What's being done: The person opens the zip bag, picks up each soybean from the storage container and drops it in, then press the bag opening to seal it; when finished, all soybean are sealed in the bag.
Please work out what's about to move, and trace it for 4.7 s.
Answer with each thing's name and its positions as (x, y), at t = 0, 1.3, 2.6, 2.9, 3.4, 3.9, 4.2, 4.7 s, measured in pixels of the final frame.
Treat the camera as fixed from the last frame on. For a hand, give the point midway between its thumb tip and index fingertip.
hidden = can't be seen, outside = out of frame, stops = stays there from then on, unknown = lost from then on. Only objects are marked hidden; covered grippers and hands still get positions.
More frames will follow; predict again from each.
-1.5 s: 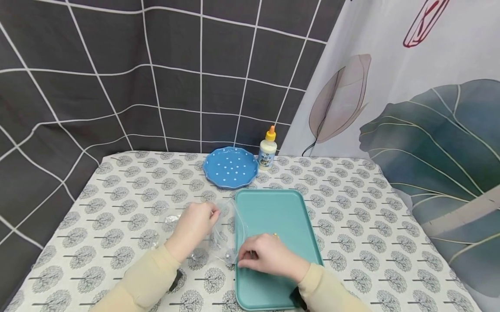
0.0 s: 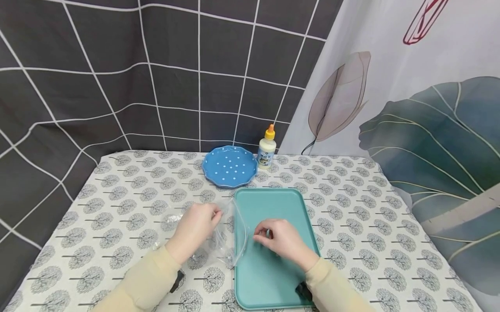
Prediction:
yellow soybean: hidden (272, 239) (264, 239) (256, 237) (247, 238) hidden hidden hidden
right hand: (257, 239) (275, 241) (268, 238) (259, 237) (249, 240) (251, 239) (257, 238) (272, 235)

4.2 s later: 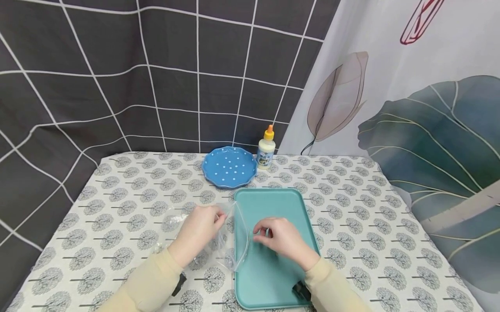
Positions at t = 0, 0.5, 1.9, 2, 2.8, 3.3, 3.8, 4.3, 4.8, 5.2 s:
yellow soybean: hidden hidden hidden hidden (276, 236) (275, 236) (263, 236) (249, 240) hidden hidden
right hand: (256, 238) (272, 235) (282, 241) (282, 241) (280, 240) (279, 239) (266, 238) (252, 241) (256, 240) (265, 240)

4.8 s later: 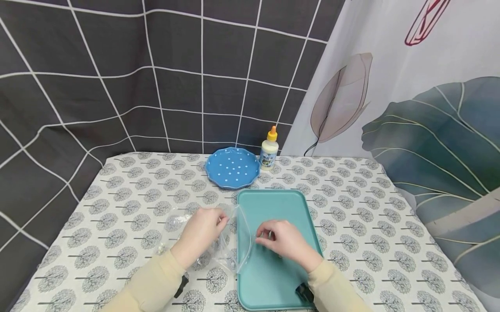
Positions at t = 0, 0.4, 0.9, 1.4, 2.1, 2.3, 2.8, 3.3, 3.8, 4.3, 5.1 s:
yellow soybean: hidden hidden hidden hidden (283, 243) (283, 243) (283, 242) (272, 238) (255, 241) (252, 242) hidden
right hand: (259, 241) (267, 241) (280, 236) (285, 238) (287, 246) (286, 246) (288, 244) (275, 240) (258, 244) (254, 243) (274, 238)

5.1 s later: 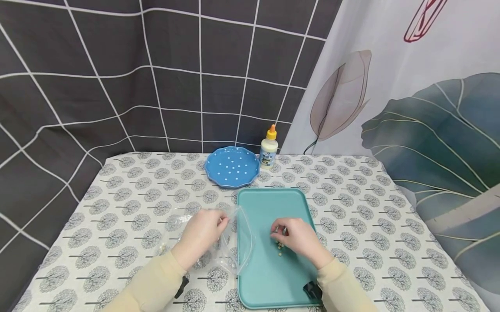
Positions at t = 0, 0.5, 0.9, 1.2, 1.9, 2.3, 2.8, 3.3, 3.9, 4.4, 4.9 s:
yellow soybean: (280, 254) (280, 254) (280, 254) (280, 255) (278, 253) (267, 246) (252, 243) hidden hidden hidden hidden
right hand: (275, 237) (285, 243) (283, 255) (283, 257) (282, 255) (271, 247) (255, 245) (254, 245) (265, 242) (275, 242) (281, 239)

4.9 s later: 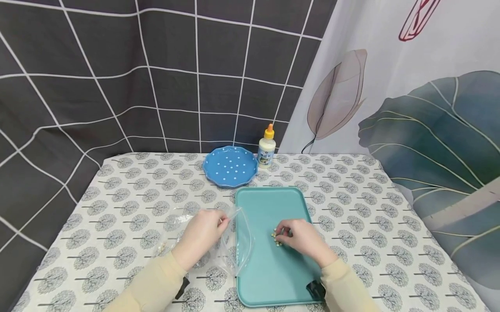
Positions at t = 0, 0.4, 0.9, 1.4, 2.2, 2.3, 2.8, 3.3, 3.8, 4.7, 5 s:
yellow soybean: hidden hidden hidden (279, 241) (278, 240) (277, 240) (265, 235) (251, 236) hidden hidden hidden
right hand: (279, 238) (285, 240) (283, 243) (282, 244) (283, 242) (282, 242) (268, 237) (254, 238) (256, 238) (273, 241) (281, 248)

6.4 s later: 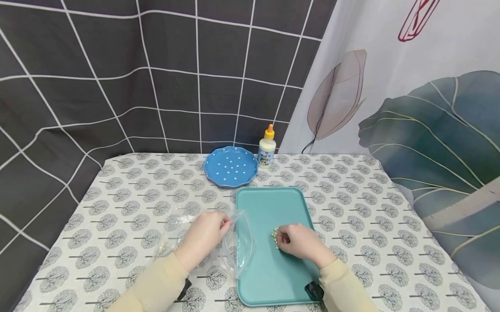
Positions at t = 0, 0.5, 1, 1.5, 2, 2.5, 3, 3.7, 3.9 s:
yellow soybean: (279, 245) (268, 237) (253, 239) (252, 243) hidden hidden hidden hidden hidden
right hand: (283, 245) (272, 240) (258, 241) (255, 244) (262, 241) (274, 240) (282, 246) stops

